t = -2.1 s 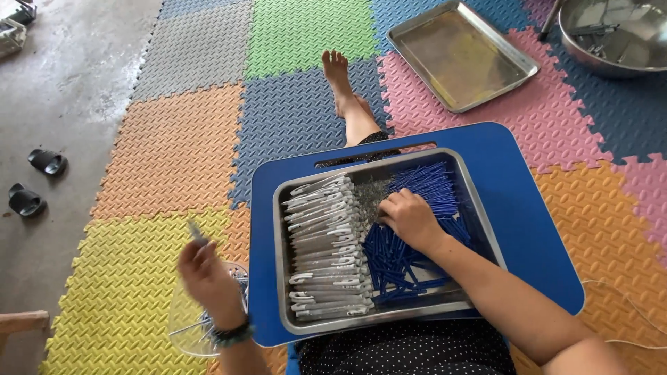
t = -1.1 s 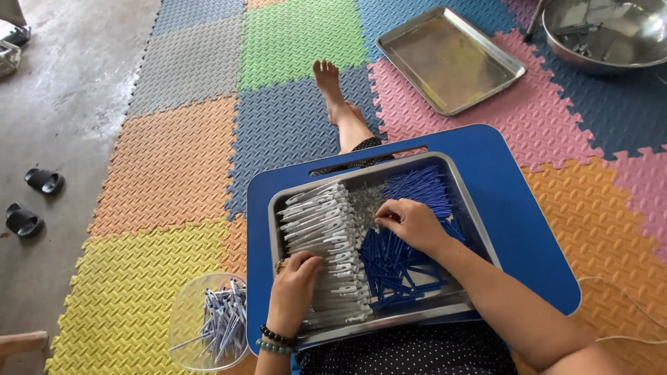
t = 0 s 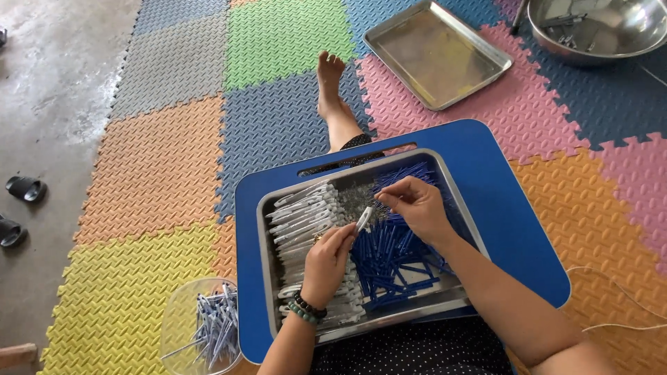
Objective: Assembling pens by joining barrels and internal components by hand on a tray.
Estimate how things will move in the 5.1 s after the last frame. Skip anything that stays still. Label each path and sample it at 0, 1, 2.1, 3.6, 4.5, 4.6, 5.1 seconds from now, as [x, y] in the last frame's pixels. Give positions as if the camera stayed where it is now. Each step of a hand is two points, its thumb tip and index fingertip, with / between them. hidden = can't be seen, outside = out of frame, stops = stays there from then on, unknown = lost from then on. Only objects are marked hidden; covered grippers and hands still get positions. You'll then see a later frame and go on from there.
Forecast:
white pen barrel: [362, 222] [361, 224] [348, 219] [333, 222] [359, 229] stops
left hand: [352, 237]/[355, 225] [348, 238]/[355, 223] [336, 235]/[342, 222] [329, 236]/[335, 221] [349, 245]/[352, 230] stops
right hand: [380, 199]/[382, 192] [373, 212]/[373, 209] [411, 203]/[414, 203] [365, 238]/[379, 224] [383, 194]/[381, 192] [383, 196]/[383, 186] [384, 197]/[385, 184]

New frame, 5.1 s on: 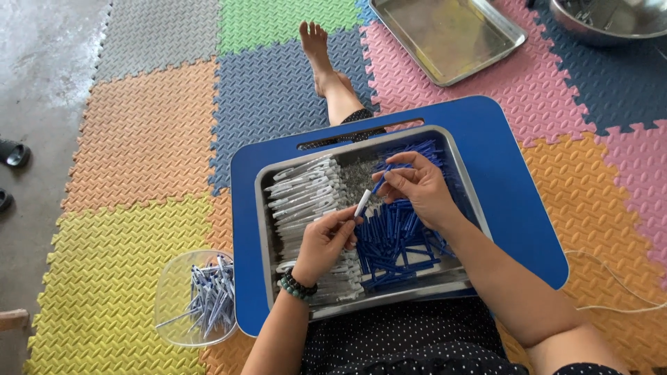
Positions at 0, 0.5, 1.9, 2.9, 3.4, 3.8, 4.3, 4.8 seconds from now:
left hand: [351, 222]/[357, 206] [349, 224]/[357, 209] [344, 220]/[351, 208] [304, 227]/[308, 218] [314, 230]/[312, 219] [309, 232]/[310, 227] [356, 218]/[360, 203] [352, 219]/[358, 205]
right hand: [389, 174]/[391, 161] [389, 177]/[390, 166] [379, 185]/[371, 188] [374, 207]/[372, 194] [382, 195]/[379, 186] [383, 190]/[381, 180] [385, 178]/[388, 170] [373, 191]/[371, 187]

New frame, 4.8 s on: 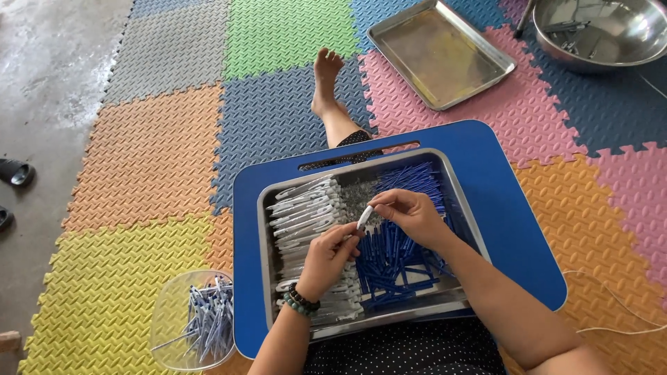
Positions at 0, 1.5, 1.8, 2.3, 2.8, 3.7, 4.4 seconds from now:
white pen barrel: [364, 219] [355, 216] [359, 223] [331, 216] [331, 225] [356, 220] [361, 221]
left hand: [354, 237]/[359, 222] [345, 233]/[348, 219] [348, 234]/[351, 223] [328, 226]/[331, 214] [327, 227]/[327, 215] [346, 232]/[348, 223] [349, 234]/[350, 226]
right hand: [375, 209]/[372, 205] [392, 193]/[385, 192] [385, 199]/[377, 200] [361, 245]/[362, 247] [371, 214]/[366, 211] [382, 205]/[378, 202] [381, 205]/[378, 203]

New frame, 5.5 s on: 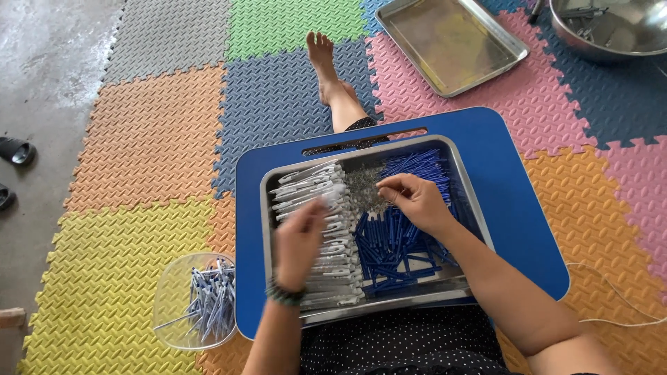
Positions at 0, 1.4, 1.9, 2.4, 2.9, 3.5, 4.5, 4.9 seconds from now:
white pen barrel: hidden hidden [355, 194] [357, 203] [372, 211] [356, 202] [371, 213] [369, 224]
left hand: [322, 215]/[322, 201] [310, 206]/[316, 198] [345, 196]/[331, 170] [364, 207]/[361, 195] [374, 221]/[373, 205] [358, 210]/[357, 189] [369, 224]/[369, 202] [374, 228]/[376, 208]
right hand: [382, 193]/[379, 188] [381, 214]/[381, 205] [379, 209]/[382, 205] [386, 191]/[382, 180] [380, 200]/[380, 191] [421, 192]/[415, 183] [397, 184]/[383, 189] [382, 204]/[361, 214]

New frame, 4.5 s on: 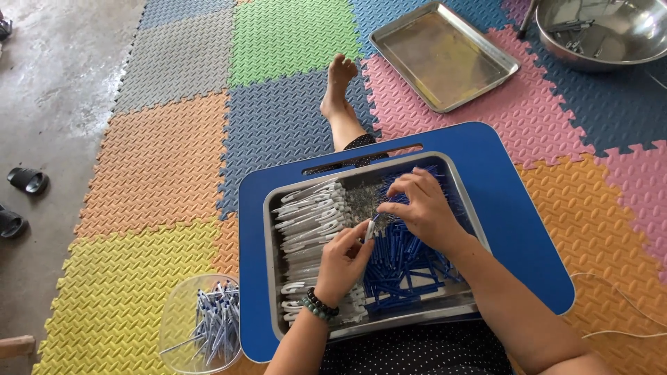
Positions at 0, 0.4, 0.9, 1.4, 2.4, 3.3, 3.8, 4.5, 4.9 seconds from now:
white pen barrel: [370, 230] [368, 242] [351, 223] [360, 225] [380, 236] [383, 227] [381, 226] [376, 221] [373, 213]
blue plastic pen tube: hidden hidden hidden [373, 202] [384, 202] [391, 208] [388, 207] [384, 205] hidden
left hand: [369, 241]/[367, 219] [373, 245]/[374, 225] [353, 233]/[343, 207] [362, 237]/[356, 212] [379, 260]/[380, 221] [377, 247]/[379, 241] [371, 244]/[376, 242] [367, 239]/[371, 234] [365, 232]/[368, 226]
right hand: [394, 200]/[380, 206] [379, 221]/[358, 232] [389, 260]/[390, 256] [378, 205]/[371, 200] [381, 219]/[376, 185] [395, 200]/[387, 187] [395, 196]/[389, 190] [387, 201]/[381, 206] [391, 189]/[379, 186]

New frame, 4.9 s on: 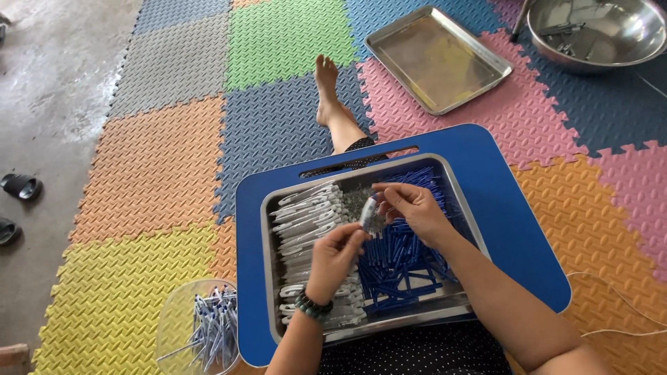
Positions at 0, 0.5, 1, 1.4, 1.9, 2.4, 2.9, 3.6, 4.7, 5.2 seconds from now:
white pen barrel: [368, 214] [176, 296] hidden hidden hidden hidden hidden hidden hidden hidden
white pen barrel: hidden hidden hidden hidden [330, 191] [367, 210] [366, 211] [341, 202] [347, 204] [361, 210]
small metal spring: hidden hidden hidden hidden [369, 200] [382, 186] [371, 191] hidden hidden hidden
left hand: [361, 233]/[363, 227] [178, 310]/[172, 308] [284, 251]/[285, 228] [300, 248]/[299, 240] [317, 213]/[324, 203] [363, 237]/[366, 227] [356, 236]/[360, 225] [339, 229]/[340, 214] [336, 228]/[341, 214] [343, 230]/[350, 215]
right hand: [386, 190]/[374, 187] [379, 221]/[377, 212] [379, 222]/[377, 211] [380, 215]/[381, 215] [375, 206]/[370, 202] [391, 181]/[390, 173] [377, 192]/[374, 184] [386, 206]/[388, 201] [399, 177]/[390, 175] [393, 182]/[374, 188]

